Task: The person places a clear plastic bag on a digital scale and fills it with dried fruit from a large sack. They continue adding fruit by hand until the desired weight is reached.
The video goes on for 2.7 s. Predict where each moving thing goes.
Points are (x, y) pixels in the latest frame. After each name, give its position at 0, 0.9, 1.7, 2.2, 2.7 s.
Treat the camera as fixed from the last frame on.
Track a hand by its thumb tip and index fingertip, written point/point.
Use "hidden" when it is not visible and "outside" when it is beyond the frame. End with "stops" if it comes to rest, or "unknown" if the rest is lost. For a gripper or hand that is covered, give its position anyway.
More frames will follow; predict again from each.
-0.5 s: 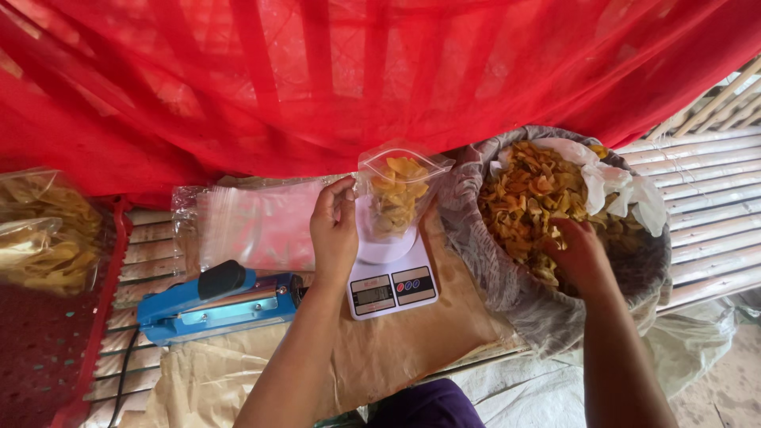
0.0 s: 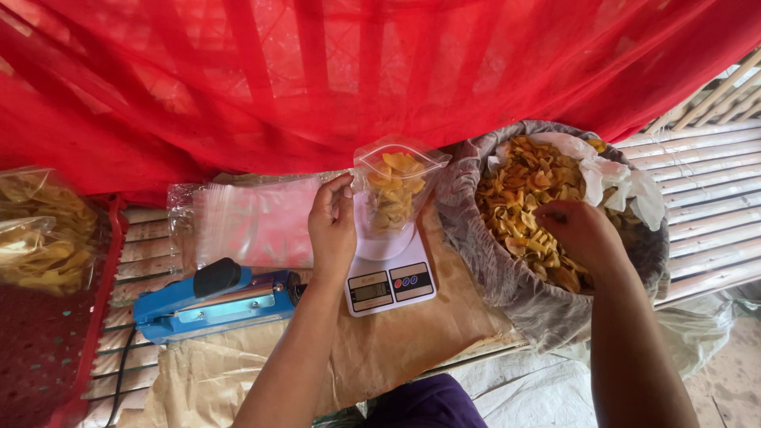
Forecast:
yellow dried fruit chip: hidden hidden hidden (550, 230) (536, 188)
right hand: (539, 221)/(539, 214) (533, 229)/(535, 225) (523, 150)/(527, 143) (549, 231)/(555, 224) (544, 178)/(542, 172)

